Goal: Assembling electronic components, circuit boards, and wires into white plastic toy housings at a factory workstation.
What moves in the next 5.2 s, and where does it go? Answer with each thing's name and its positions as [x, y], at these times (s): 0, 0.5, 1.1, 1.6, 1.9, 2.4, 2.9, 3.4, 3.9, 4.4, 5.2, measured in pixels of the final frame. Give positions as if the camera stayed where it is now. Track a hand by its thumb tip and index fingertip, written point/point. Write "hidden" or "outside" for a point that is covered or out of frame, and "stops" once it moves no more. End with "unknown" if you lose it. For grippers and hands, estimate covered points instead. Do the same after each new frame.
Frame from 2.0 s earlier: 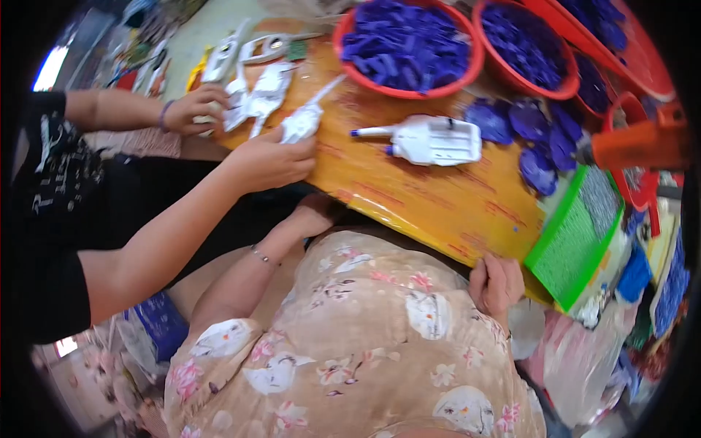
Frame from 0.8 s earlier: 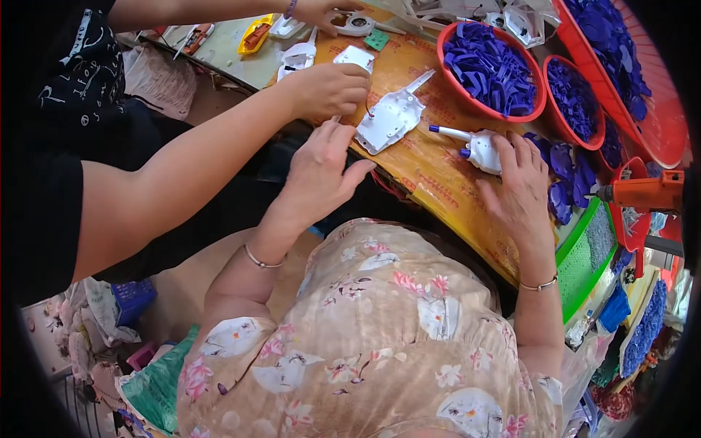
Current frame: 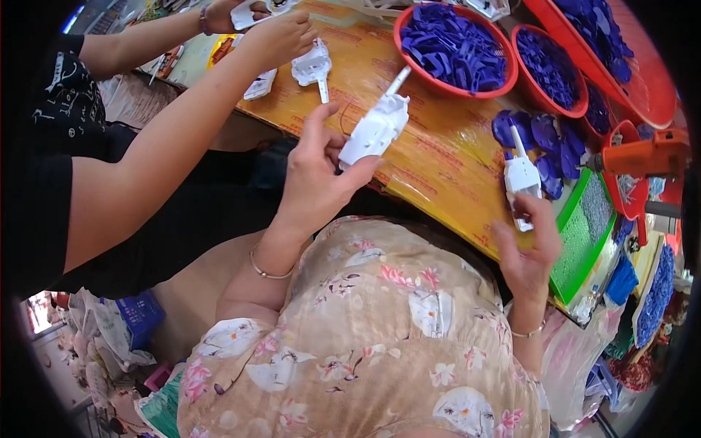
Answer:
white toy walkie-talkie with purple antenna tip: [522, 186] [536, 193] stops
white plastic housing half with antenna: [375, 131] [443, 179] [460, 190] [483, 208] [478, 219] [480, 214] [486, 207] [471, 203] [464, 202] [468, 206] [482, 190]
thin red wire with metal contact: hidden [438, 203] [456, 206] [440, 187] [459, 173] [455, 165] hidden hidden hidden hidden hidden
left hand: [377, 159]/[342, 113] [406, 175]/[431, 161] [437, 189]/[456, 157] [460, 238]/[451, 119] [455, 240]/[465, 137] [454, 242]/[459, 170] [460, 187]/[467, 175] [456, 182]/[454, 152] [448, 180]/[457, 172] [450, 182]/[461, 176] [448, 186]/[454, 182]
right hand: [502, 224]/[518, 200] [439, 217]/[446, 193] [463, 214]/[463, 209] [458, 214]/[464, 194] [460, 215]/[464, 194] [464, 210]/[466, 192] [474, 204]/[479, 187] [477, 188]/[480, 176] [469, 188]/[472, 180] [471, 194]/[475, 185] [469, 196]/[476, 189]

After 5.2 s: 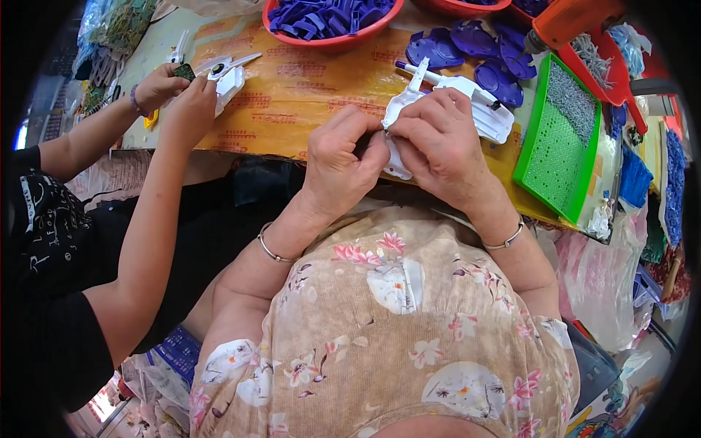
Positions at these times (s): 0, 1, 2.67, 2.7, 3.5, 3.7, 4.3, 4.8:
white plastic housing half with antenna: [401, 129] [392, 122] [411, 114] [410, 113] [403, 121] [401, 122] [394, 112] [397, 121]
left hand: [377, 138]/[380, 132] [373, 128]/[375, 125] [394, 135]/[398, 128] [395, 135]/[401, 128] [390, 132]/[389, 128] [390, 129]/[390, 129] [384, 128]/[389, 122] [388, 136]/[386, 134]
right hand: [405, 140]/[402, 130] [404, 138]/[399, 122] [415, 142]/[412, 133] [416, 142]/[414, 133] [413, 128]/[415, 128] [410, 130]/[411, 128] [405, 137]/[401, 129] [405, 138]/[406, 132]

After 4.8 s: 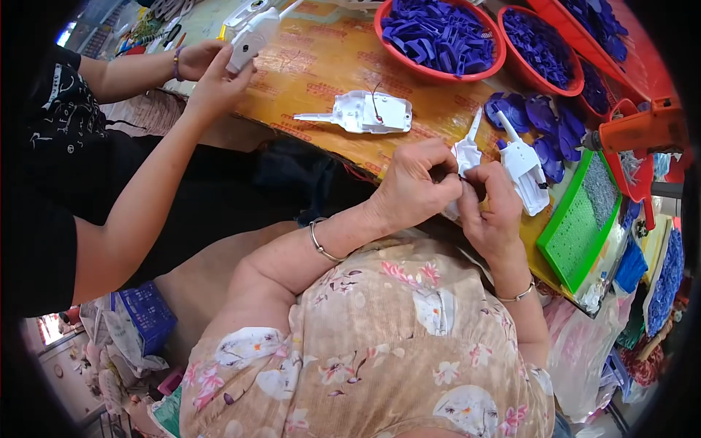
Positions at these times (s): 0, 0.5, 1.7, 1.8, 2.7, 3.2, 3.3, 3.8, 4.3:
white plastic housing half with antenna: [464, 166] [466, 168] [460, 175] [464, 171] [464, 175] [455, 182] [459, 165] [449, 142] [415, 123]
thin red wire with metal contact: hidden hidden [459, 166] [461, 169] [470, 159] [419, 125] [409, 119] [463, 144] [522, 179]
left hand: [452, 177]/[451, 175] [451, 178]/[451, 176] [441, 174]/[442, 170] [443, 173]/[443, 170] [452, 185]/[453, 164] [454, 157]/[459, 151] [435, 139]/[442, 136] [427, 136]/[453, 151] [380, 93]/[428, 118]
right hand: [465, 184]/[470, 179] [463, 184]/[468, 177] [468, 171]/[464, 163] [471, 171]/[470, 159] [475, 166]/[477, 153] [474, 162]/[494, 113] [525, 171]/[554, 143] [443, 174]/[450, 156] [528, 187]/[527, 181]

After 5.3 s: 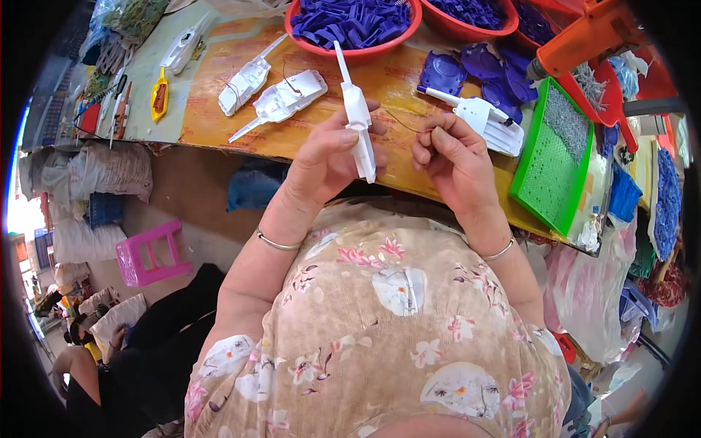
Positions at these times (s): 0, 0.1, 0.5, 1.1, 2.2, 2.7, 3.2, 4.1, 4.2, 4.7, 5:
white plastic housing half with antenna: [359, 129] [361, 131] [382, 128] [385, 129] [385, 129] [385, 129] [385, 129] [385, 129] [409, 124] [351, 118] [278, 122]
white plastic housing half with antenna and red wire: [290, 96] [290, 96] [290, 96] [290, 96] [290, 96] [291, 95] [296, 100] [347, 122] [386, 115] [326, 113] [248, 120]
thin red wire with metal contact: [410, 124] [414, 124] [431, 139] [407, 136] [384, 173] [415, 153] [420, 148] [431, 136] [450, 152] [426, 129] [347, 115]
left hand: [347, 129]/[376, 108] [355, 137]/[374, 112] [402, 158]/[378, 116] [411, 158]/[417, 150] [387, 171]/[384, 175] [289, 117]/[273, 103] [301, 121]/[298, 111] [365, 143]/[352, 116] [398, 144]/[372, 108] [359, 137]/[336, 106] [283, 125]/[261, 104]
right hand: [436, 134]/[427, 122] [442, 135]/[431, 122] [452, 141]/[443, 129] [429, 149]/[421, 139] [395, 182]/[390, 167] [423, 159]/[422, 158] [423, 155]/[423, 154] [436, 142]/[432, 142] [451, 135]/[447, 137] [430, 135]/[426, 135] [351, 120]/[351, 121]

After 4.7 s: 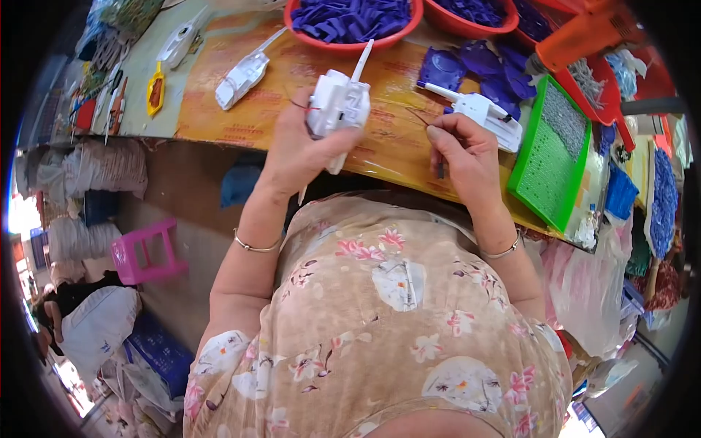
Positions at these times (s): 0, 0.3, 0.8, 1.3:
white plastic housing half with antenna: [353, 112] [278, 114] [293, 94] [296, 111]
white plastic housing half with antenna and red wire: [328, 106] [247, 112] [296, 117] [393, 130]
thin red wire with metal contact: [427, 125] [349, 109] [342, 124] hidden
left hand: [361, 131]/[337, 100] [284, 118]/[261, 97] [336, 143]/[288, 100] [401, 145]/[390, 105]
right hand: [431, 131]/[427, 131] [352, 114]/[352, 115] [365, 133]/[360, 117] [433, 128]/[433, 105]

